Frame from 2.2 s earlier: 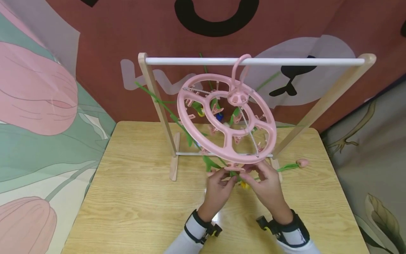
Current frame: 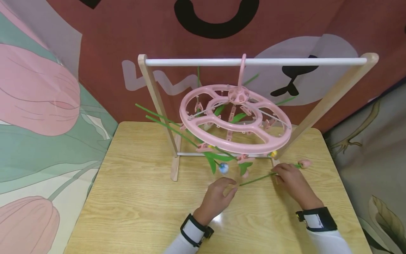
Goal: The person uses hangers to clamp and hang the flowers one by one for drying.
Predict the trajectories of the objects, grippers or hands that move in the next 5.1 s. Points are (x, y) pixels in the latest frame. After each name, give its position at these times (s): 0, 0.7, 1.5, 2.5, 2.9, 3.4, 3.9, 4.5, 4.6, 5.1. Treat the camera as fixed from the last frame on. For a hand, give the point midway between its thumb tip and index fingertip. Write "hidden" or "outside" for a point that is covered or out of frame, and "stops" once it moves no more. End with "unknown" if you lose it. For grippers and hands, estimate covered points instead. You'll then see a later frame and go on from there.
pink tulip with green stem: (273, 174) (271, 176) (252, 184) (249, 187) (228, 191) (225, 188) (227, 188) (226, 190) (227, 191) (228, 196)
left hand: (239, 187) (249, 186) (230, 186) (215, 195) (243, 191) (246, 189) (244, 190) (245, 194) stops
right hand: (276, 174) (268, 178) (255, 185) (273, 190) (254, 193) (263, 178) (290, 124) (270, 120) (270, 124) (272, 147)

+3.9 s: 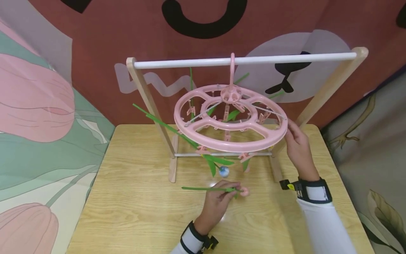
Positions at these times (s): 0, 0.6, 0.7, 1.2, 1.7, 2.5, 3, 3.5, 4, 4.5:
pink round clip hanger: (231, 118) (230, 118) (229, 119) (228, 121) (230, 121) (225, 121) (222, 121) (221, 120) stops
pink tulip with green stem: (217, 189) (219, 191) (219, 191) (219, 194) (217, 189) (232, 174) (231, 166) (230, 164) (227, 167) (226, 166)
left hand: (241, 189) (242, 193) (242, 194) (242, 195) (241, 193) (253, 180) (246, 171) stops
right hand: (284, 121) (265, 118) (265, 122) (267, 145) (263, 155) (255, 153) (247, 164) (245, 167) (245, 166) (247, 160)

